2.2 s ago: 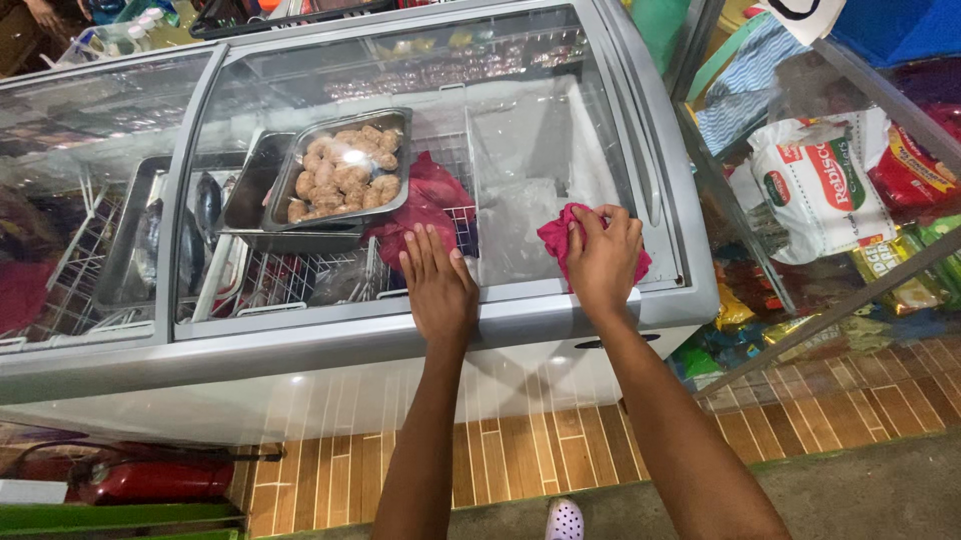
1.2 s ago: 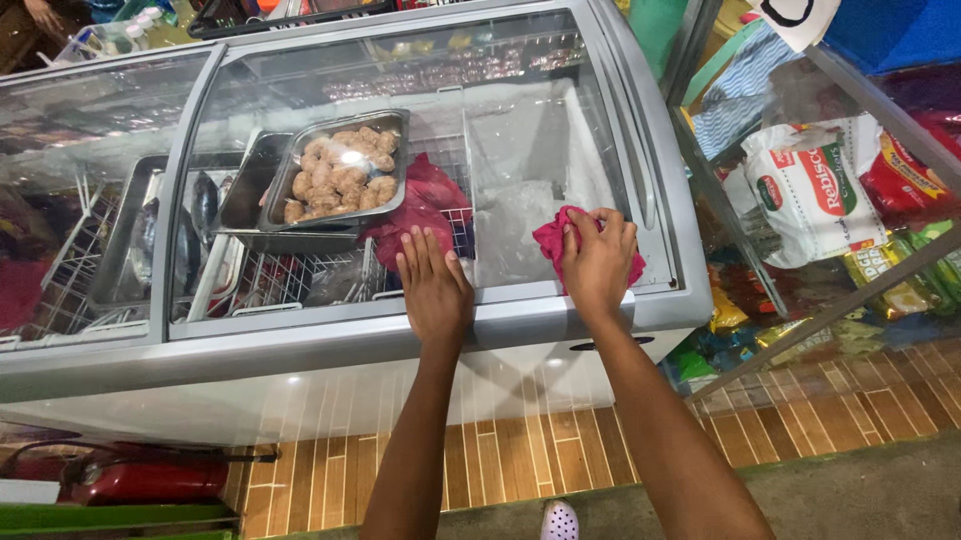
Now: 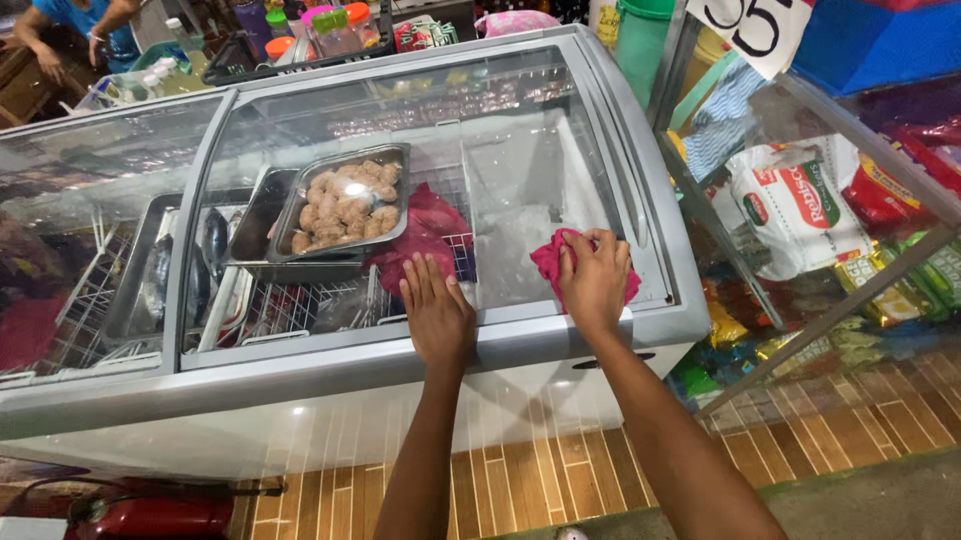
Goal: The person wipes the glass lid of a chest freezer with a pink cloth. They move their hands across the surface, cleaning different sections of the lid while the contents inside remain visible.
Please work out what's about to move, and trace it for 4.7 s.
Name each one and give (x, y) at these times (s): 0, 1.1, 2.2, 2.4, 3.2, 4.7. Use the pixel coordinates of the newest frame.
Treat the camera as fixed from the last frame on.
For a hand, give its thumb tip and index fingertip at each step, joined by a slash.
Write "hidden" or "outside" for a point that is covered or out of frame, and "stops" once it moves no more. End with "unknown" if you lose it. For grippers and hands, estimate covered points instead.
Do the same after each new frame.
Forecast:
pink cloth: (583, 268) (586, 268) (585, 267) (585, 267) (584, 267) (617, 272)

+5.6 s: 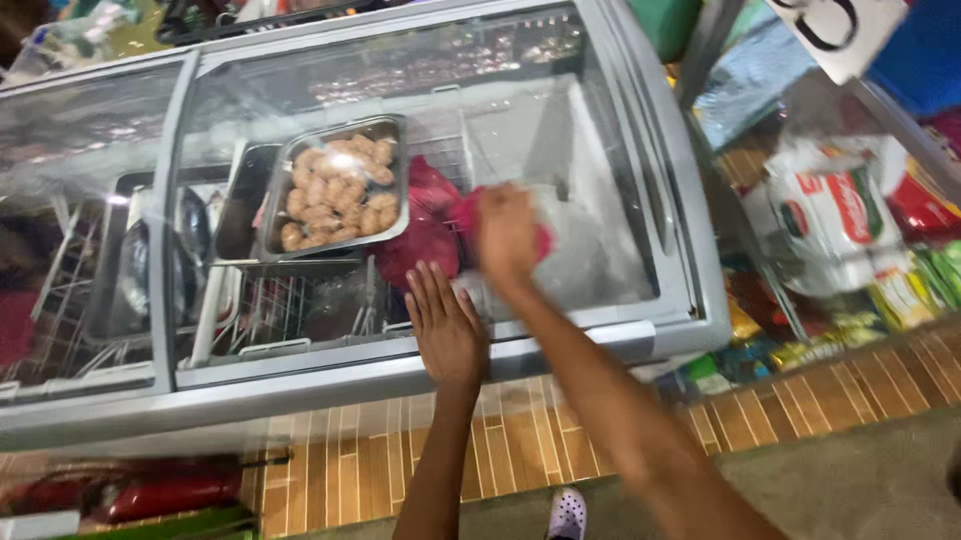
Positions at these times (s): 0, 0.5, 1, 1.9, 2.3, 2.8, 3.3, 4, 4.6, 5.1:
pink cloth: (502, 228) (585, 165) (535, 243) (539, 265) (571, 225) (539, 256) (347, 316) (494, 217) (565, 214) (600, 145)
left hand: (461, 292)/(432, 263) (444, 262)/(405, 235) (460, 241)/(420, 218) (446, 267)/(406, 244) (429, 283)/(387, 263) (356, 310)/(313, 292) (219, 351)/(182, 335) (251, 275)/(221, 253) (444, 197)/(418, 176) (507, 122)/(472, 104)
right hand: (492, 204)/(493, 196) (569, 140)/(574, 141) (519, 231)/(517, 210) (513, 261)/(505, 239) (554, 211)/(552, 201) (526, 242)/(530, 232) (335, 290)/(328, 280) (483, 201)/(487, 186) (554, 202)/(556, 176) (596, 121)/(614, 91)

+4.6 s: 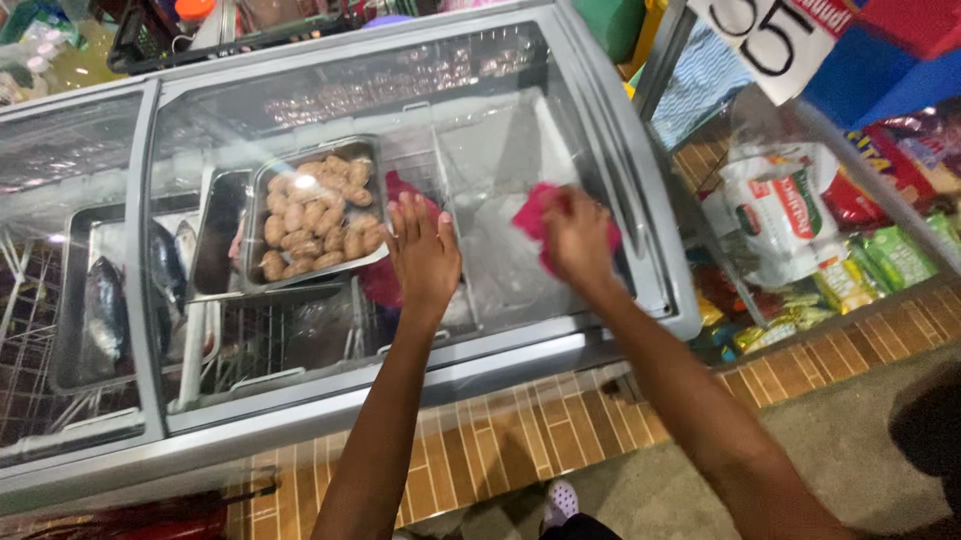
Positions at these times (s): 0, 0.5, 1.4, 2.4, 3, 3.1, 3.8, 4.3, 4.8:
pink cloth: (560, 228) (582, 159) (550, 48) (626, 176) (676, 308) (673, 305) (670, 274) (654, 226) (636, 164)
left hand: (445, 219)/(416, 200) (498, 144)/(462, 127) (500, 68)/(469, 55) (583, 206)/(545, 184) (601, 346)/(557, 318) (598, 348)/(555, 322) (571, 271)/(541, 261) (560, 214)/(533, 207) (553, 169)/(512, 161)
right hand: (549, 218)/(549, 192) (577, 137)/(591, 108) (548, 27)/(554, 17) (631, 158)/(625, 140) (660, 311)/(691, 280) (656, 310)/(700, 280) (658, 257)/(672, 228) (644, 207)/(655, 178) (621, 145)/(638, 101)

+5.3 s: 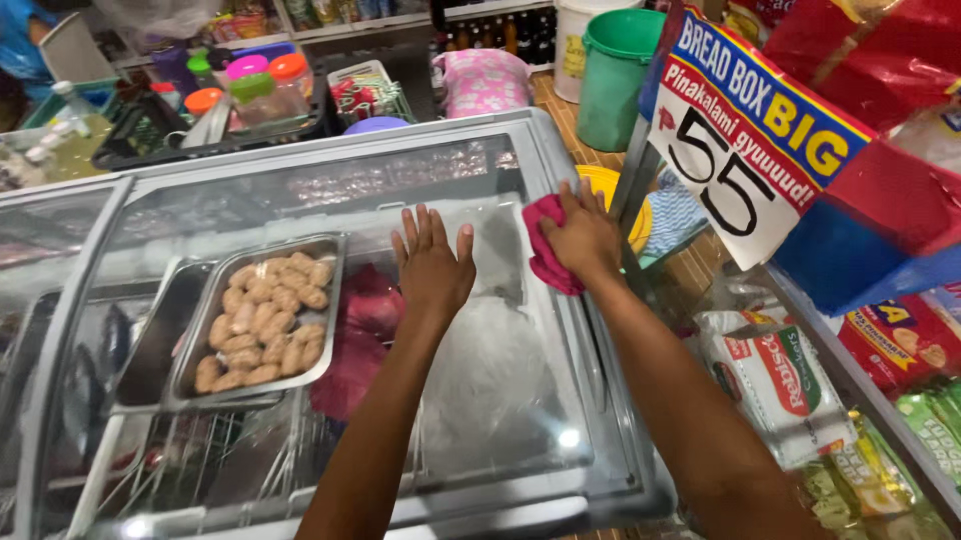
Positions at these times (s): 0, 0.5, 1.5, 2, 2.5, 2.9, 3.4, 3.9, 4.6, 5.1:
pink cloth: (556, 243) (541, 174) (568, 211) (643, 381) outside outside outside (688, 432) (625, 233) (574, 153)
left hand: (467, 232)/(430, 212) (473, 153)/(437, 141) (504, 226)/(464, 209) (611, 392)/(560, 350) outside/(587, 490) outside outside (634, 438)/(591, 386) (597, 243)/(561, 203) (518, 156)/(484, 128)
right hand: (542, 222)/(565, 181) (534, 149)/(550, 118) (562, 190)/(573, 153) (645, 353)/(661, 304) outside/(738, 490) (740, 536)/(752, 515) outside/(746, 497) (650, 410)/(675, 361) (579, 218)/(577, 192) (546, 128)/(577, 102)

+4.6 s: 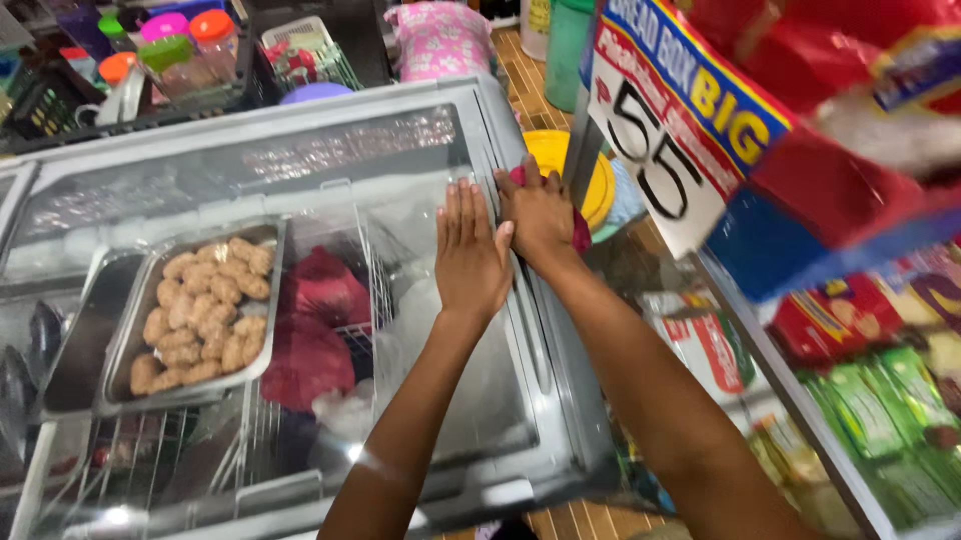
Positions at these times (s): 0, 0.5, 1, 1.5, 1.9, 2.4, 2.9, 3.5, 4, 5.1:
pink cloth: (545, 210) (502, 127) (515, 118) (504, 139) (530, 249) (577, 468) outside outside outside outside
left hand: (508, 225)/(472, 186) (436, 136)/(400, 107) (417, 125)/(382, 97) (415, 181)/(382, 157) (436, 290)/(400, 263) (480, 452)/(437, 411) outside/(434, 495) outside/(428, 513) outside/(430, 521) outside
right hand: (500, 197)/(498, 170) (472, 102)/(502, 73) (472, 77)/(491, 58) (481, 116)/(492, 101) (514, 237)/(527, 220) (558, 446)/(558, 423) outside (549, 523)/(558, 510) (583, 532)/(589, 527) outside

